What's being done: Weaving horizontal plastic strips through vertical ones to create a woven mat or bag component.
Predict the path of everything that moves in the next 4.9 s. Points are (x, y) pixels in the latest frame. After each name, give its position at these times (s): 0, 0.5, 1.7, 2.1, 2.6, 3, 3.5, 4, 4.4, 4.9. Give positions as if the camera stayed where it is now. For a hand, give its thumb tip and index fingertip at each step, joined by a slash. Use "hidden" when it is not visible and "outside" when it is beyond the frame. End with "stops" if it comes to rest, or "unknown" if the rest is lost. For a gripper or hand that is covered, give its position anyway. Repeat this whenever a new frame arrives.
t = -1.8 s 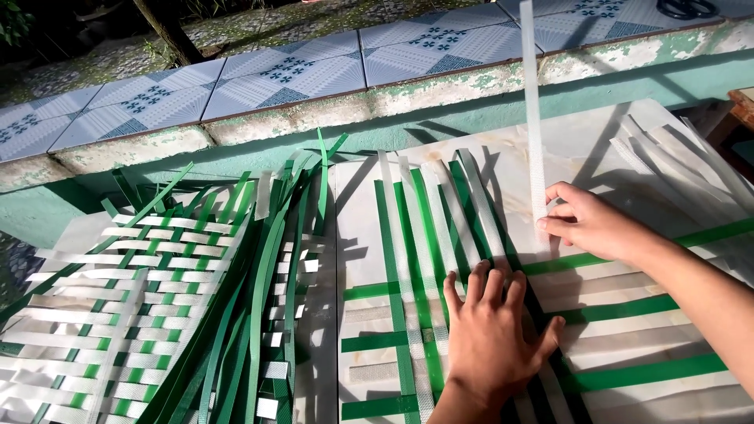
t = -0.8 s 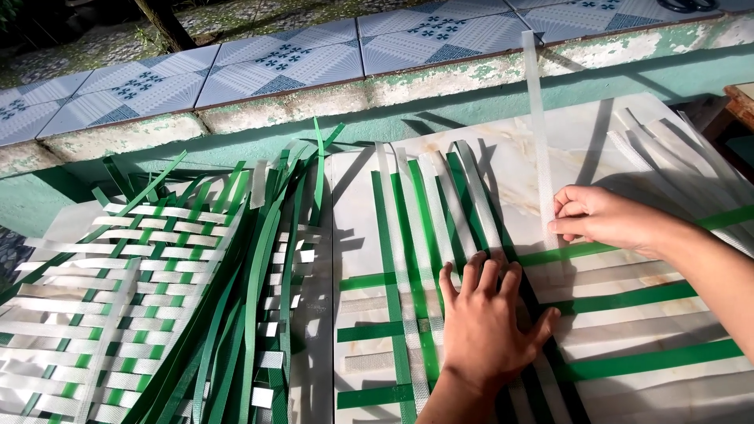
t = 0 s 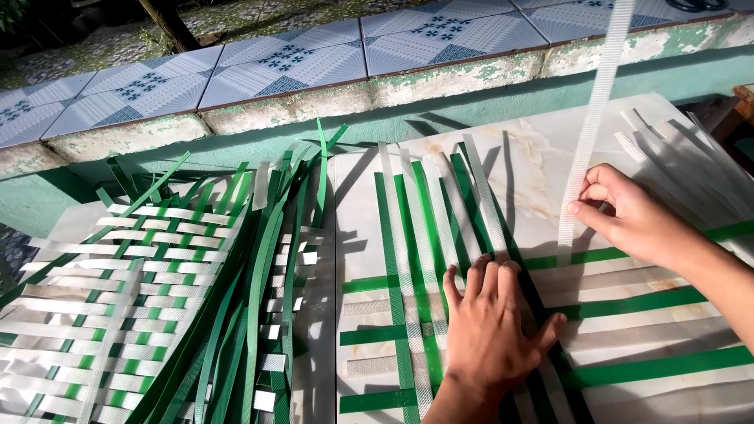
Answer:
translucent white plastic strip: (591, 124) (641, 126) (543, 193) (609, 165) (591, 193) (571, 226) (578, 238) stops
left hand: (563, 314)/(514, 283) (563, 315)/(523, 275) (564, 322)/(528, 287) (536, 309)/(525, 297) (534, 309)/(525, 295) (537, 311)/(528, 298) (537, 315)/(527, 293) stops
right hand: (573, 208)/(580, 201) (581, 212)/(577, 207) (582, 259)/(584, 254) (608, 257)/(604, 249) (602, 267)/(617, 261) (594, 247)/(634, 278) (672, 355)/(677, 360) (634, 351)/(678, 381) (641, 347)/(667, 353) (633, 349)/(657, 359)

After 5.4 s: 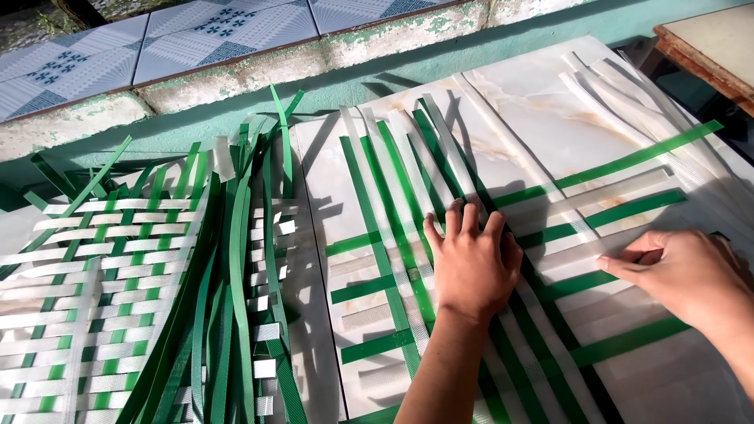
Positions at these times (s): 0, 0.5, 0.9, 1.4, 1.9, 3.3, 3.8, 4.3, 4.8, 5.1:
translucent white plastic strip: (536, 173) (540, 168) (550, 165) (556, 166) (559, 170) (539, 189) (545, 190) stops
right hand: (594, 260)/(623, 272) (600, 250)/(620, 265) (612, 245)/(617, 262) (621, 244)/(629, 273) (621, 259)/(622, 281) (602, 286)/(633, 290) (595, 292)/(638, 282) (637, 270)/(640, 275) (656, 312)/(648, 301) (657, 308)/(606, 282)

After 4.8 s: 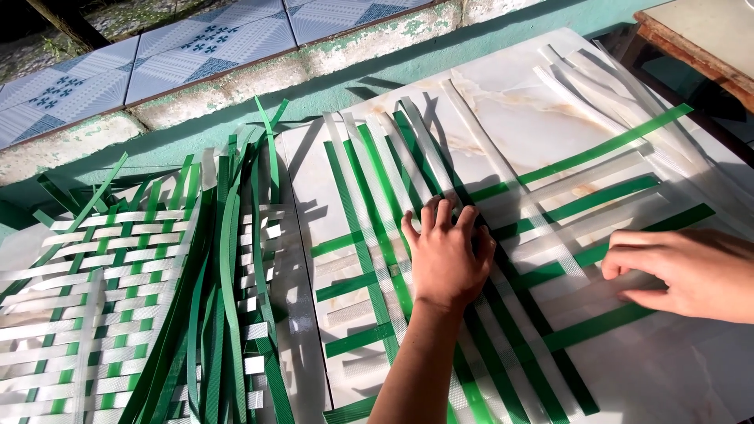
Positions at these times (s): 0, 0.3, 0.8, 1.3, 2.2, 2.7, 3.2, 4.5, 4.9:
translucent white plastic strip: (512, 183) (514, 184) (512, 184) (514, 182) (521, 186) (522, 186) (523, 191) (523, 191) (525, 200)
right hand: (634, 296)/(625, 286) (634, 292)/(584, 270) (630, 283)/(570, 271) (623, 282)/(575, 269) (620, 282)/(577, 273) (611, 287)/(570, 265) (613, 288)/(603, 284) (610, 289)/(611, 289) (575, 312)/(631, 333)

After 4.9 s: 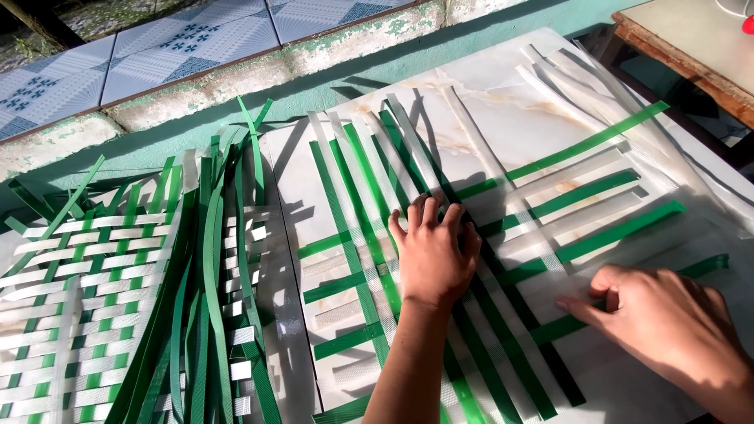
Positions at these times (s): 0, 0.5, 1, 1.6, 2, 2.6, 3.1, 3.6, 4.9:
translucent white plastic strip: (510, 194) (507, 191) (510, 194) (519, 205) (520, 205) (508, 211) (512, 214) (518, 218) (518, 218)
right hand: (561, 304)/(614, 322) (566, 304)/(585, 312) (579, 307)/(602, 297) (582, 323)/(607, 338) (580, 307)/(584, 308) (593, 323)/(576, 318) (616, 330)/(573, 305) (637, 353)/(607, 321) outside/(728, 303)

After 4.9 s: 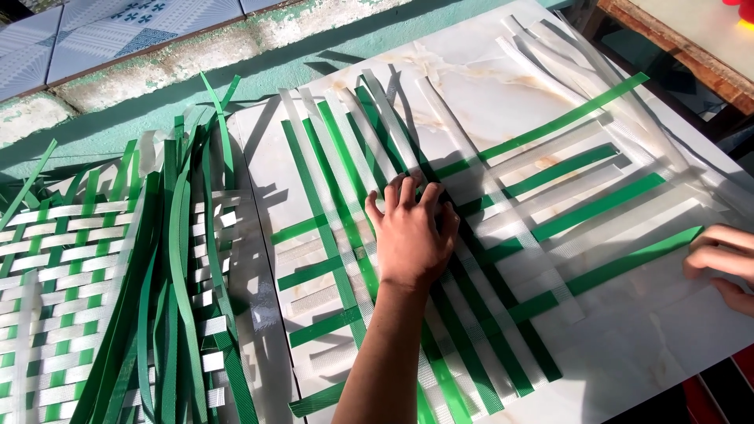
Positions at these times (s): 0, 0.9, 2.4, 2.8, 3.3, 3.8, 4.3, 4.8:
translucent white plastic strip: (497, 198) (498, 196) (515, 202) (504, 203) (481, 214) stops
right hand: (729, 270)/(700, 276) (631, 325)/(565, 292) (598, 247)/(562, 197) (530, 242)/(498, 196) (506, 258)/(474, 214) (499, 262)/(472, 217) (502, 253)/(475, 215) (500, 253)/(475, 214)

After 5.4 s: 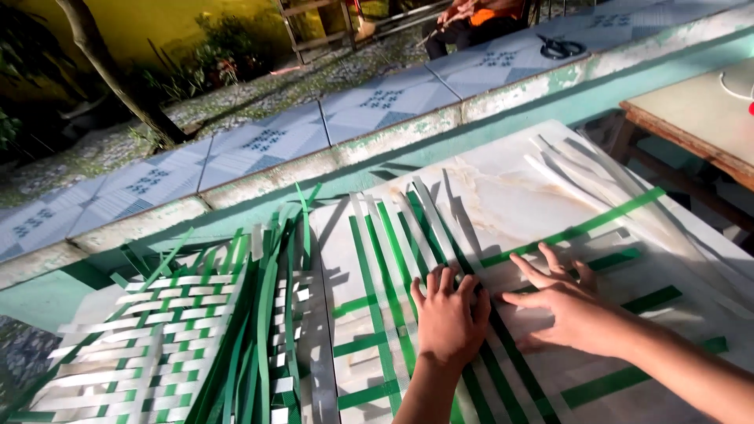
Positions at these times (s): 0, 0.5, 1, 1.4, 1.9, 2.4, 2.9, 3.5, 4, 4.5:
translucent white plastic strip: (509, 304) (502, 332) stops
left hand: (484, 291)/(476, 285) (394, 353)/(379, 305) outside outside/(523, 400) outside/(510, 421) outside outside/(510, 419) outside/(513, 420) unknown
right hand: (519, 344)/(499, 304) (580, 338)/(560, 283) outside/(577, 409) outside/(579, 419) outside/(565, 406) outside/(565, 400) outside/(568, 404) outside/(569, 406) outside/(569, 408) outside/(560, 411)

